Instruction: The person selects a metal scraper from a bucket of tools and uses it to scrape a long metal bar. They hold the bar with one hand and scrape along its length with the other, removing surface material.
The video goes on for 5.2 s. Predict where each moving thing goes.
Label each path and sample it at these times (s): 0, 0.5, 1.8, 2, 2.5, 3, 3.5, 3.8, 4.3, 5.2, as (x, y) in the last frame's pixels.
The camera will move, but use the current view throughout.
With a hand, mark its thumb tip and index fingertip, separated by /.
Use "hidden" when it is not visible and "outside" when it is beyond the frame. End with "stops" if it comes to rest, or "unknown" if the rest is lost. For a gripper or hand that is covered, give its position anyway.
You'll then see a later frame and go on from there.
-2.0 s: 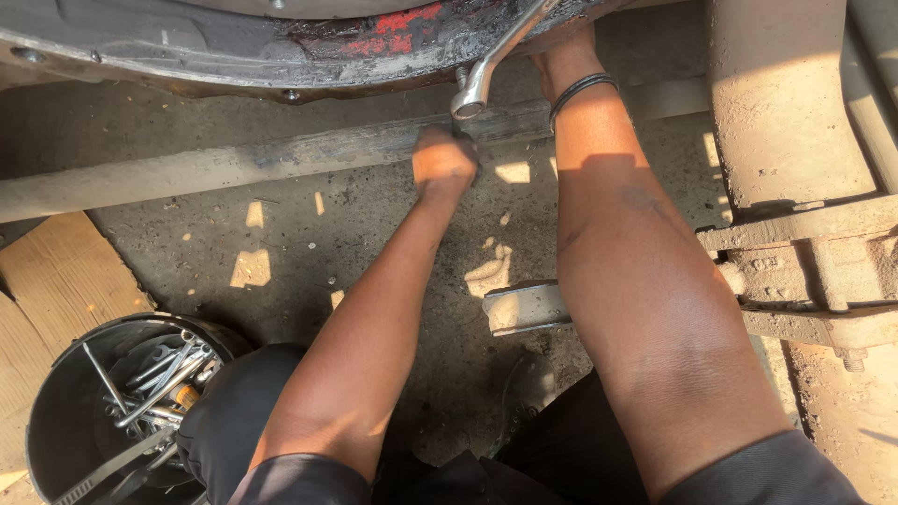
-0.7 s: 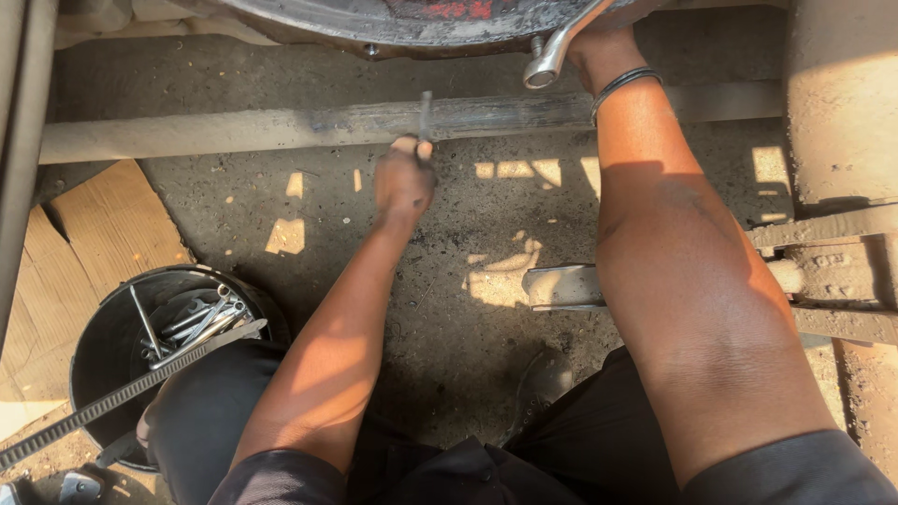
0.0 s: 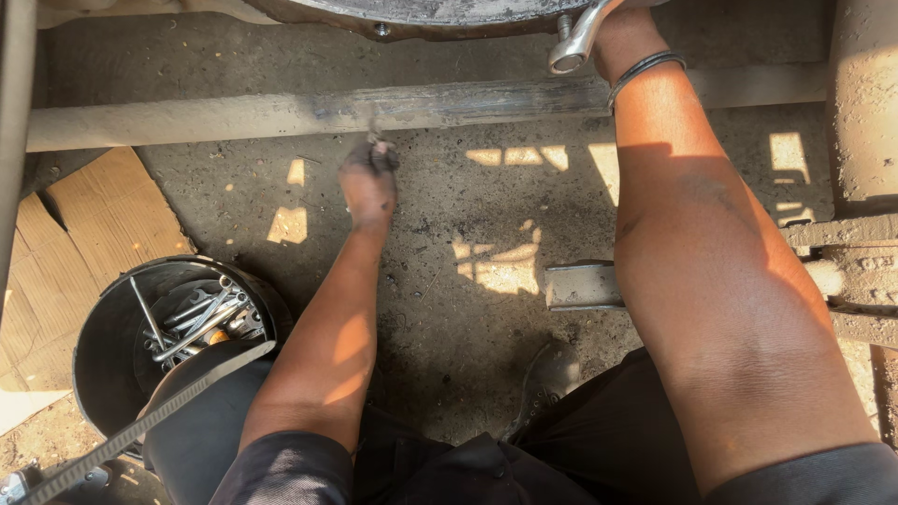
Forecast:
thin metal scraper blade: (373, 129) (330, 131) (323, 110) (410, 127) (440, 111) (376, 120) (441, 112) (438, 112) (432, 111) (350, 122)
left hand: (379, 149)/(384, 133) (346, 144)/(354, 152) (346, 136)/(352, 139) (394, 145)/(399, 149) (428, 139)/(425, 150) (398, 137)/(406, 146) (441, 144)/(444, 157) (449, 147)/(450, 154) (443, 142)/(445, 145) (362, 130)/(359, 125)

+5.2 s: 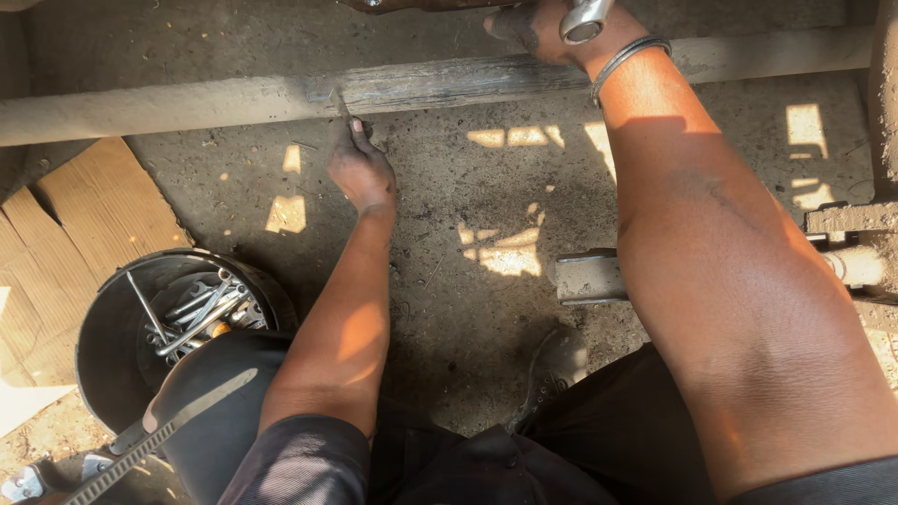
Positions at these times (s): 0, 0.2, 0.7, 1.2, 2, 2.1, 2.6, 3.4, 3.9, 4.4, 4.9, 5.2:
thin metal scraper blade: (344, 109) (351, 114) (356, 117) (391, 112) (529, 118) (545, 118) (479, 157) (442, 124) (451, 102) (508, 109) (512, 103) (619, 84)
left hand: (356, 118)/(353, 113) (364, 116)/(362, 113) (374, 122)/(353, 103) (408, 122)/(411, 115) (502, 133)/(509, 127) (505, 142)/(513, 145) (481, 158)/(481, 158) (448, 154)/(441, 146) (417, 125)/(397, 63) (418, 132)/(397, 42) (412, 138)/(390, 42) (411, 136)/(386, 42)
right hand: (491, 22)/(512, 16) (490, 28)/(511, 23) (492, 31)/(518, 28) (491, 31)/(513, 23) (514, 26)/(521, 28) (513, 19)/(522, 27) (432, 72)/(453, 55) (447, 177)/(445, 166) (454, 124)/(447, 122) (518, 98)/(503, 103) (517, 114)/(522, 101) (596, 92)/(591, 90)

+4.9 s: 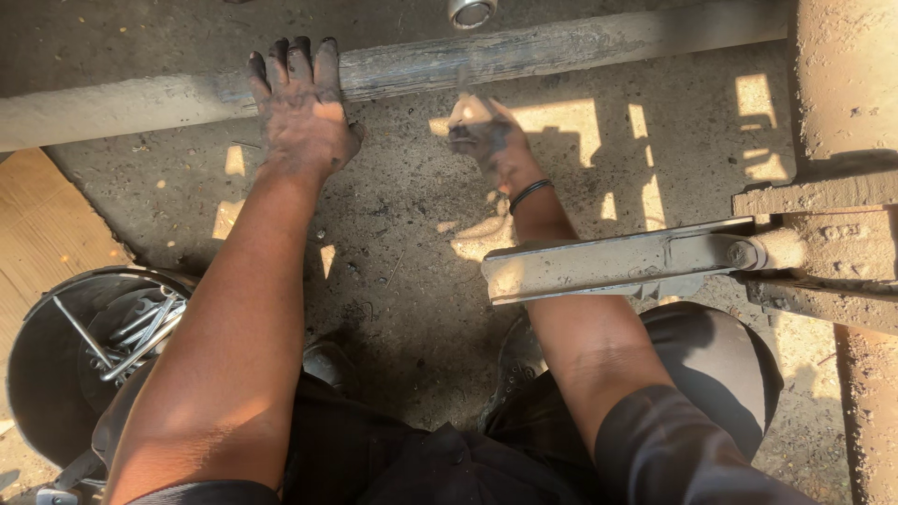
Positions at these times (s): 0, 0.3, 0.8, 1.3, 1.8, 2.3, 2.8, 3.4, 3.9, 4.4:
thin metal scraper blade: (464, 93) (571, 64) (566, 68) (561, 71) (588, 63) (507, 75) (605, 58) (638, 71) (547, 95) (592, 86)
left hand: (359, 138)/(323, 37) (358, 136)/(318, 37) (360, 137)/(317, 40) (352, 140)/(316, 43) (357, 138)/(317, 42) (358, 138)/(315, 40) (351, 140)/(313, 42) (357, 141)/(317, 42) (344, 136)/(301, 36) (340, 172)/(284, 71)
right hand: (470, 103)/(475, 89) (548, 74)/(543, 73) (569, 60)/(568, 64) (530, 84)/(533, 71) (565, 69)/(565, 68) (496, 89)/(498, 86) (564, 60)/(566, 58) (593, 63)/(585, 67) (536, 113)/(525, 119) (598, 74)/(576, 76)

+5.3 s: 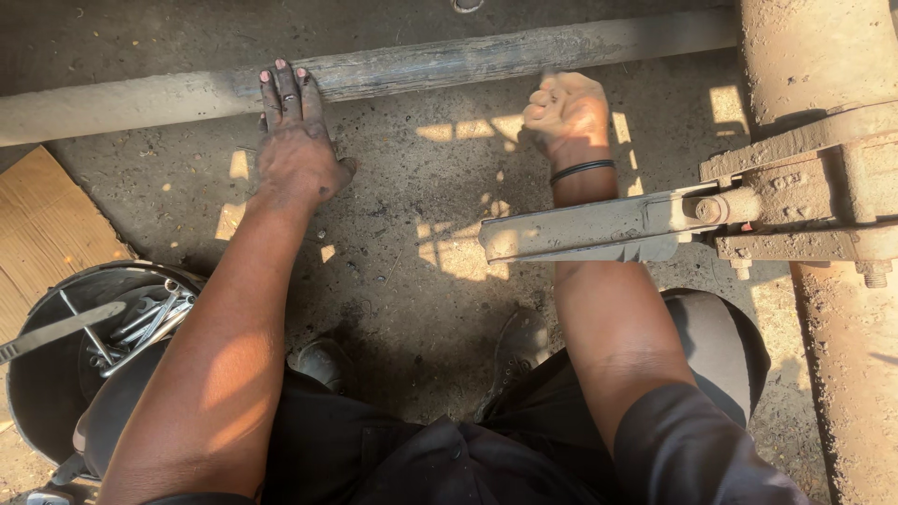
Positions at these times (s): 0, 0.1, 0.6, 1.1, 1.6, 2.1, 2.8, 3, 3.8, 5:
thin metal scraper blade: (547, 73) (544, 73) (528, 75) (537, 69) (509, 86) (484, 102) (498, 90) (501, 90) (476, 107) (425, 103)
right hand: (553, 65)/(544, 69) (523, 75)/(510, 78) (531, 71)/(519, 74) (551, 67)/(541, 61) (542, 76)/(516, 68) (495, 90)/(474, 90) (519, 90)/(492, 86) (510, 83)/(503, 83) (493, 98)/(456, 108) (454, 98)/(435, 96)

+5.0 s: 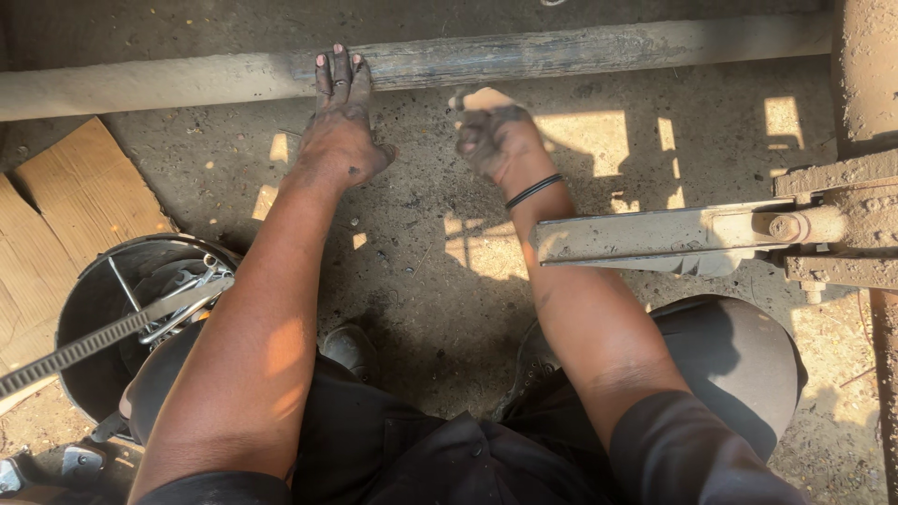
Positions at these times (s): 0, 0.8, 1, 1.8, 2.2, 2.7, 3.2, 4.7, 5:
thin metal scraper blade: (463, 95) (465, 105) (406, 108) (461, 101) hidden hidden hidden (570, 45) (413, 78)
left hand: (391, 158)/(356, 55) (363, 151)/(362, 59) (355, 150)/(366, 60) (353, 141)/(360, 59) (333, 106)/(343, 66) (301, 134)/(314, 66) (309, 135)/(305, 63) (317, 137)/(292, 68) (318, 137)/(293, 68)
right hand: (493, 92)/(474, 89) (456, 102)/(440, 96) (421, 117)/(406, 110) (451, 96)/(447, 94) (386, 107)/(381, 106) (386, 112)/(382, 114) (421, 108)/(406, 108) (543, 76)/(574, 36) (456, 86)/(450, 60)

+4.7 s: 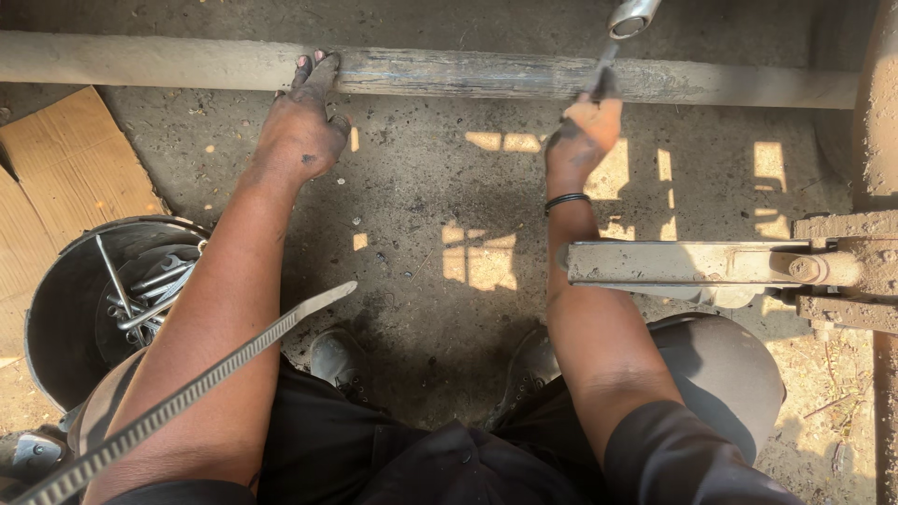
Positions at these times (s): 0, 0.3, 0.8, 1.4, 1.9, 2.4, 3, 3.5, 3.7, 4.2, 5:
thin metal scraper blade: (603, 66) (445, 80) (459, 78) (570, 74) (619, 71) (558, 70) (459, 68) (387, 97) hidden hidden hidden
left hand: (342, 128)/(324, 57) (344, 129)/(326, 56) (345, 127)/(328, 53) (344, 127)/(326, 50) (345, 125)/(325, 51) (345, 129)/(327, 54) (342, 133)/(324, 57) (341, 138)/(320, 62) (338, 132)/(318, 60) (335, 132)/(308, 63) (342, 138)/(308, 63)
right hand: (574, 93)/(608, 58) (487, 93)/(484, 66) (475, 108)/(474, 87) (563, 97)/(564, 101) (598, 92)/(598, 93) (567, 85)/(577, 67) (468, 102)/(474, 72) (344, 163)/(363, 117) (316, 136)/(334, 105) (473, 88)/(489, 71) (582, 71)/(577, 88)

